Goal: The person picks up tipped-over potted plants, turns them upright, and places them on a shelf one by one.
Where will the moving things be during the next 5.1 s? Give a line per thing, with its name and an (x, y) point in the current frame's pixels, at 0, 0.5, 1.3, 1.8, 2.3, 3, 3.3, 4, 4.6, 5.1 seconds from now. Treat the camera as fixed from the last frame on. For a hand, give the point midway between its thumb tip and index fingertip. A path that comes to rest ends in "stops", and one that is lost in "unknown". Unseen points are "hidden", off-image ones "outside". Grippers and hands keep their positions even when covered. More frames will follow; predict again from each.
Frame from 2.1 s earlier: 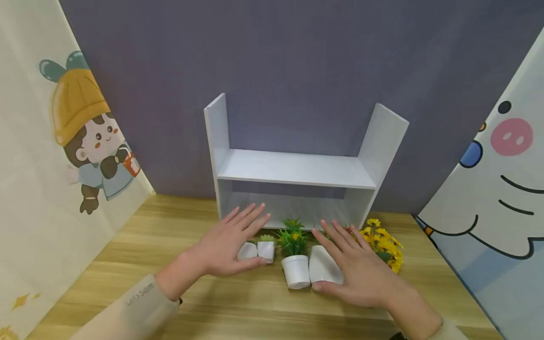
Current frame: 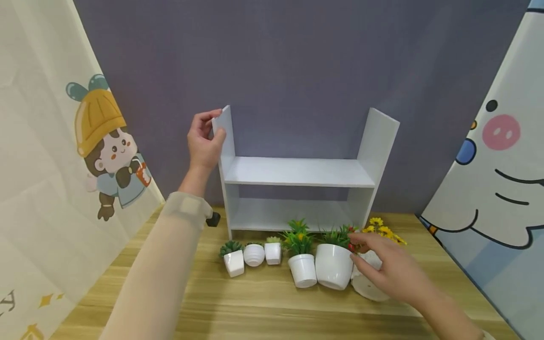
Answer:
right hand: (353, 252) (369, 251) (390, 264) (397, 272) (386, 277) (389, 277) (388, 278) (393, 278) (393, 277) (401, 269)

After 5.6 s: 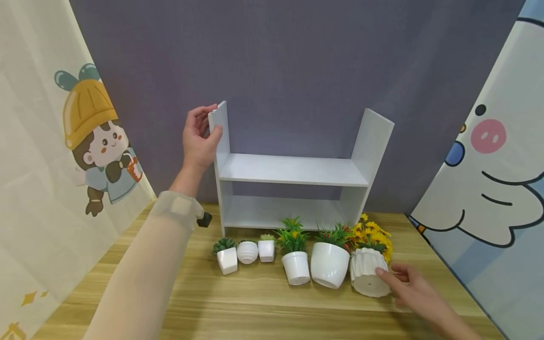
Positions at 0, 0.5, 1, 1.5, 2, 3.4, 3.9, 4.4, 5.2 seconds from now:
right hand: (392, 271) (388, 275) (387, 274) (380, 269) (375, 270) (382, 269) (380, 268) (377, 268) (374, 266)

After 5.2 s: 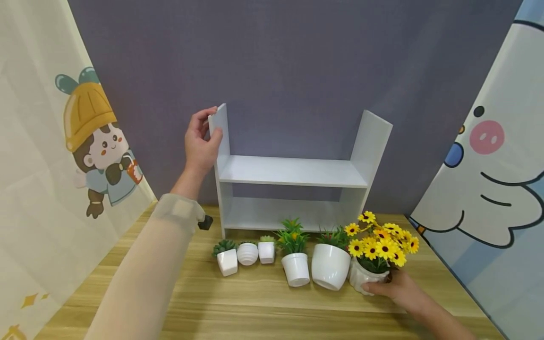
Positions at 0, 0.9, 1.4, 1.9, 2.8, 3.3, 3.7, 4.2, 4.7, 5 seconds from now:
yellow flowers in ribbed white pot: (375, 256) (374, 256) (375, 256) (375, 256) (383, 237) (377, 223) (362, 212) (336, 198) (314, 186) (305, 180)
right hand: (374, 268) (374, 270) (374, 270) (374, 270) (382, 251) (375, 237) (362, 233) (336, 221) (314, 208) (305, 202)

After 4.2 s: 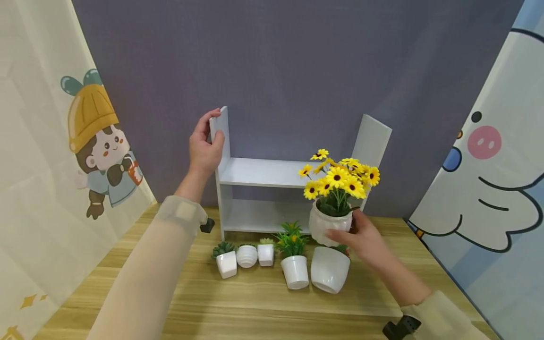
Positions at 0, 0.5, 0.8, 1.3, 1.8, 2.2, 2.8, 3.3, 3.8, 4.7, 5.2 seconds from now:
yellow flowers in ribbed white pot: (336, 200) (314, 188) (305, 183) (287, 179) (277, 169) (273, 162) (265, 150) (261, 143) (258, 143) stops
right hand: (336, 223) (314, 211) (305, 205) (289, 198) (279, 188) (273, 180) (265, 166) (262, 158) (258, 158) (259, 162) (258, 165)

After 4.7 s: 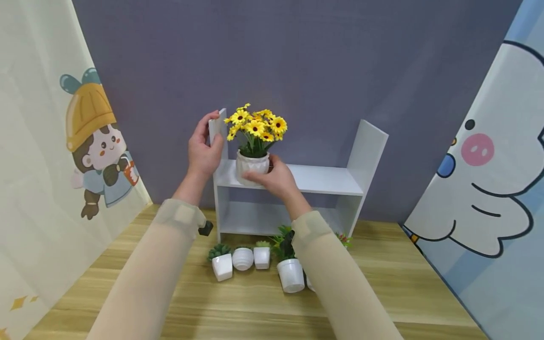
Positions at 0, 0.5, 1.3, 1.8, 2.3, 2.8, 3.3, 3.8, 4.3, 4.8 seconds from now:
pink flowers in round white pot: (310, 283) (310, 283) (310, 283) (310, 283) (310, 283) (310, 283) (310, 283) (310, 283) (338, 269) (338, 269)
right hand: (256, 164) (255, 167) (256, 167) (282, 177) (312, 219) (340, 252) (351, 280) (344, 280) (336, 273) (330, 270)

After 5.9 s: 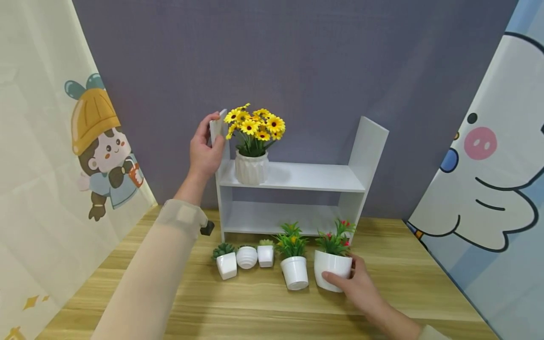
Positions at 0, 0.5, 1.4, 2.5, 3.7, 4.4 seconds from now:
pink flowers in round white pot: (333, 259) (333, 258) (334, 258) (334, 260) (335, 257) (337, 236)
right hand: (340, 265) (340, 266) (340, 271) (340, 271) (339, 269) (341, 250)

